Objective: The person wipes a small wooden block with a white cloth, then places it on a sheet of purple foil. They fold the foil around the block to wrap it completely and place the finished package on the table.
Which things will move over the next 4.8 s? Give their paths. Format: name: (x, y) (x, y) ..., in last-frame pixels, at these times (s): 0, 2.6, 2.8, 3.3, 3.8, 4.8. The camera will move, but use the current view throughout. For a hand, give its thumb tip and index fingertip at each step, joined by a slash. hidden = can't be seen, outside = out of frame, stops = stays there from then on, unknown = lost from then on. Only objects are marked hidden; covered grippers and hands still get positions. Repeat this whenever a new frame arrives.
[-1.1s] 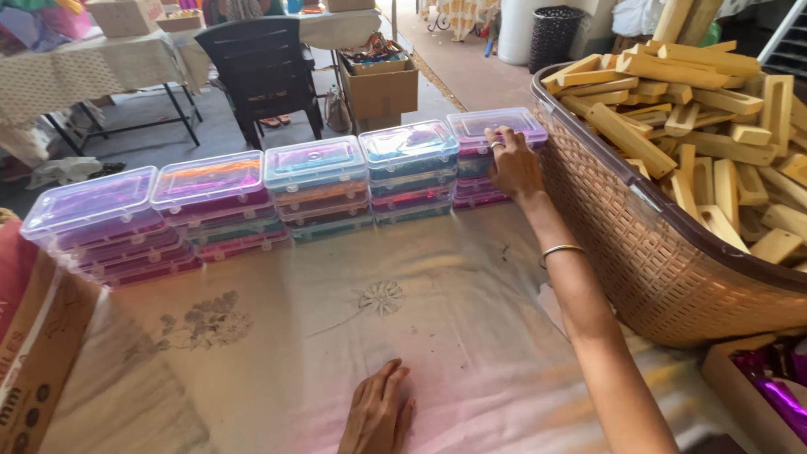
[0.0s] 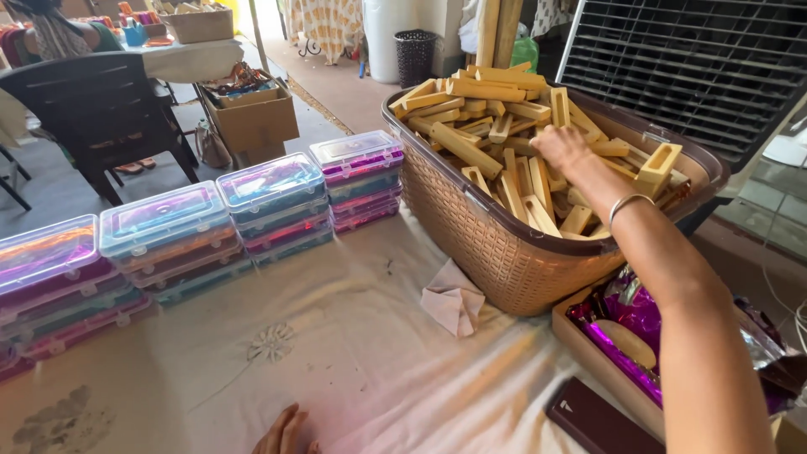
white cloth: (453, 299) hidden (419, 257) (286, 368) (369, 298) (328, 336)
slotted wooden block: hidden (306, 350) (306, 350) (294, 404) (285, 397) (282, 400)
slotted wooden block: hidden (271, 436) (271, 436) (271, 436) (331, 383) outside
right hand: (561, 153)/(551, 155) (389, 262)/(414, 237) (411, 283)/(414, 266) (306, 370)/(296, 357) (374, 316)/(377, 299) (317, 350)/(325, 333)

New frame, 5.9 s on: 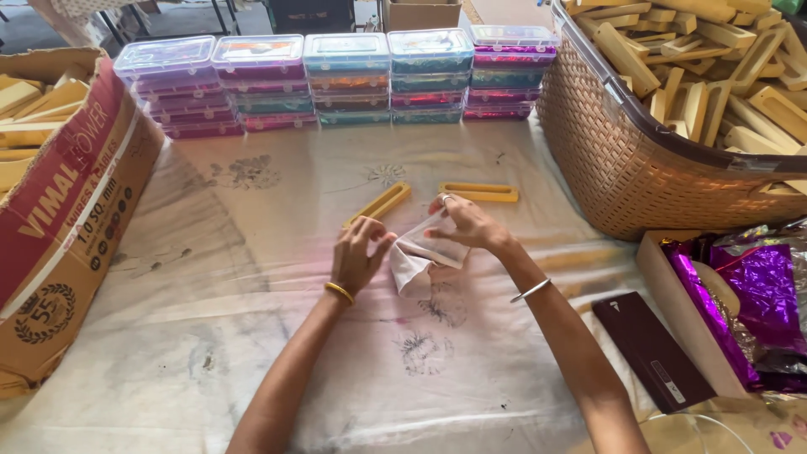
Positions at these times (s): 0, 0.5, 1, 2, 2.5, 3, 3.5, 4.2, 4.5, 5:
white cloth: (426, 250) (431, 222) (433, 246) (455, 229) (418, 212) (421, 220) (421, 219) (426, 262) (438, 253) (426, 255)
left hand: (391, 232)/(380, 229) (407, 247)/(397, 233) (374, 219)/(365, 211) (414, 248)/(412, 229) (352, 199)/(356, 202) (354, 213)/(346, 212) (349, 211)/(349, 216) (385, 251)/(340, 219) (382, 276)/(347, 220) (380, 262)/(348, 222)
right hand: (430, 234)/(433, 212) (451, 200)/(453, 197) (468, 184)/(487, 172) (478, 179)/(481, 177) (478, 169)/(475, 174) (469, 181)/(472, 184) (466, 176)/(472, 176) (458, 223)/(479, 225) (458, 216)/(469, 215) (467, 248)/(462, 228)

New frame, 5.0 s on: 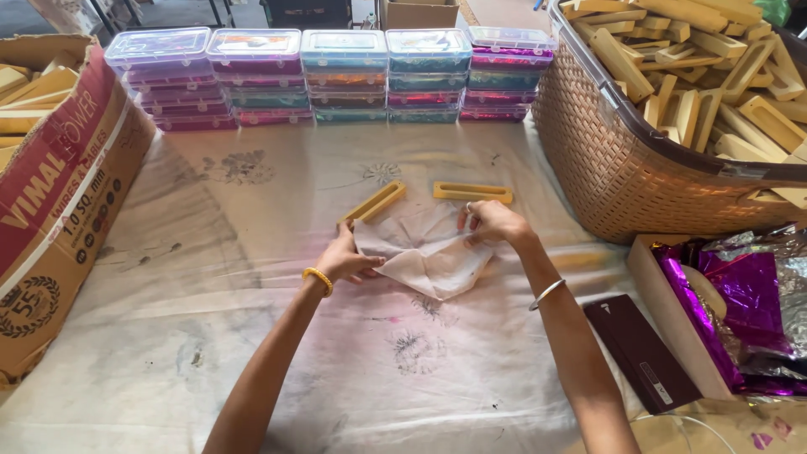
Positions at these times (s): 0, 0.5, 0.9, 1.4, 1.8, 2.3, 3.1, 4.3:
white cloth: (426, 252) (407, 195) (409, 209) (418, 207) (401, 212) (393, 218) (411, 192) (420, 204)
slotted wooden block: (373, 206) (373, 206) (373, 206) (373, 206) (373, 206) (391, 212) (411, 219) (403, 218)
left hand: (381, 259)/(349, 219) (354, 210)/(349, 186) (352, 202)/(347, 189) (359, 204)/(355, 202) (392, 214)/(405, 203) (373, 219)/(369, 212) (386, 223)/(382, 210) (382, 234)/(379, 212)
right hand: (467, 246)/(462, 226) (463, 194)/(467, 187) (464, 195)/(463, 183) (467, 171)/(470, 173) (405, 217)/(412, 182) (424, 218)/(427, 216) (412, 216)/(415, 209) (425, 216)/(423, 214)

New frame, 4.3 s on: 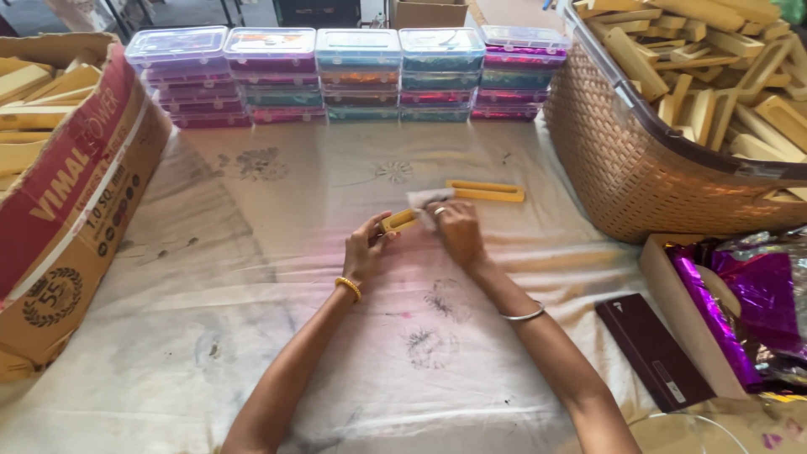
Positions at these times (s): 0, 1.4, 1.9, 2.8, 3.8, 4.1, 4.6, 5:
white cloth: (429, 203) (403, 216) (421, 206) (400, 213) (431, 208) (405, 224) (437, 214) (413, 222)
slotted wooden block: (412, 217) (424, 214) (407, 214) (429, 219) (421, 219) (436, 223) (421, 221) (428, 222)
left hand: (391, 233)/(388, 211) (393, 236)/(382, 208) (376, 223)/(371, 206) (403, 237)/(393, 216) (399, 233)/(394, 214) (403, 240)/(400, 222) (393, 233)/(386, 217) (398, 242)/(392, 232)
right hand: (433, 215)/(431, 213) (405, 234)/(409, 222) (431, 217)/(432, 205) (407, 228)/(407, 213) (440, 217)/(439, 201) (418, 231)/(415, 211) (447, 221)/(442, 203) (414, 235)/(396, 214)

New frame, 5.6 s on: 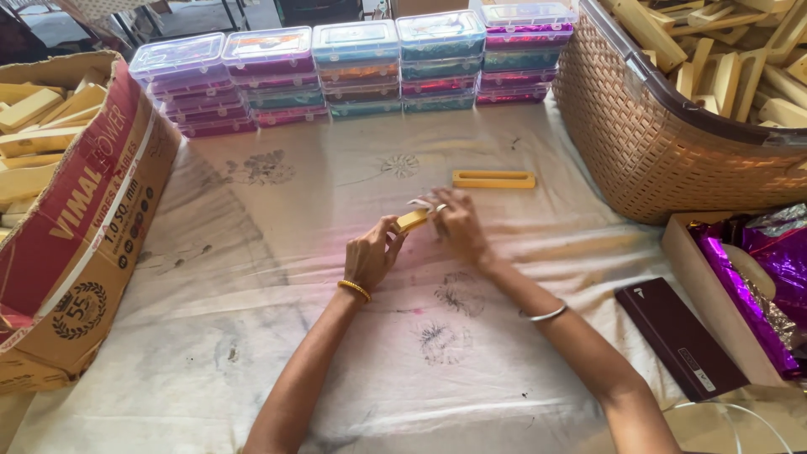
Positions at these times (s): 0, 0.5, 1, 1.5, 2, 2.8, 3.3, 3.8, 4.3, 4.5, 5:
white cloth: (426, 206) (447, 205) (421, 208) (443, 199) (417, 215) (437, 200) (440, 181) (448, 207) (411, 217) (439, 222) (448, 208)
left hand: (402, 232)/(396, 219) (405, 233)/(402, 229) (398, 231)/(399, 227) (405, 227)/(410, 226) (371, 210)/(405, 225) (402, 240)/(409, 223) (405, 236)/(407, 223) (403, 239)/(407, 228) (398, 241)/(403, 233) (409, 239)/(410, 225) (413, 237)/(396, 201)
right hand: (430, 211)/(423, 199) (451, 199)/(447, 193) (422, 220)/(414, 217) (449, 198)/(445, 189) (401, 243)/(393, 216) (418, 231)/(404, 207) (449, 200)/(439, 177) (455, 208)/(449, 182) (414, 238)/(393, 218) (433, 222)/(415, 208) (461, 207)/(452, 195)

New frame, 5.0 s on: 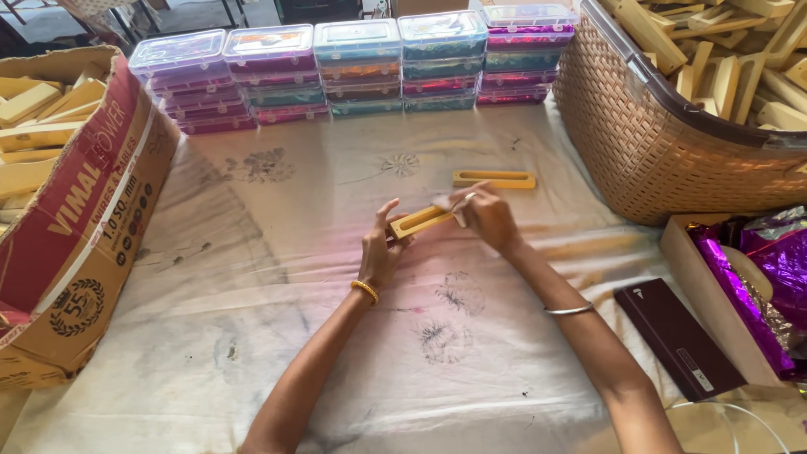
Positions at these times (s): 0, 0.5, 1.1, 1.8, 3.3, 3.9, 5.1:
white cloth: (449, 206) (443, 210) (450, 200) (411, 222) (431, 201) (461, 197) (451, 203)
slotted wooden block: (424, 219) (423, 221) (422, 219) (430, 215) (428, 217) (439, 208) (432, 210)
left hand: (413, 235)/(397, 198) (414, 235)/(401, 203) (412, 236)/(403, 211) (404, 239)/(390, 200) (414, 233)/(398, 203) (416, 240)/(406, 216) (401, 216)/(394, 206)
right hand: (461, 205)/(453, 193) (449, 224)/(435, 216) (452, 208)/(448, 206) (395, 263)/(390, 222) (445, 205)/(432, 202) (469, 206)/(468, 186) (462, 210)/(459, 191)

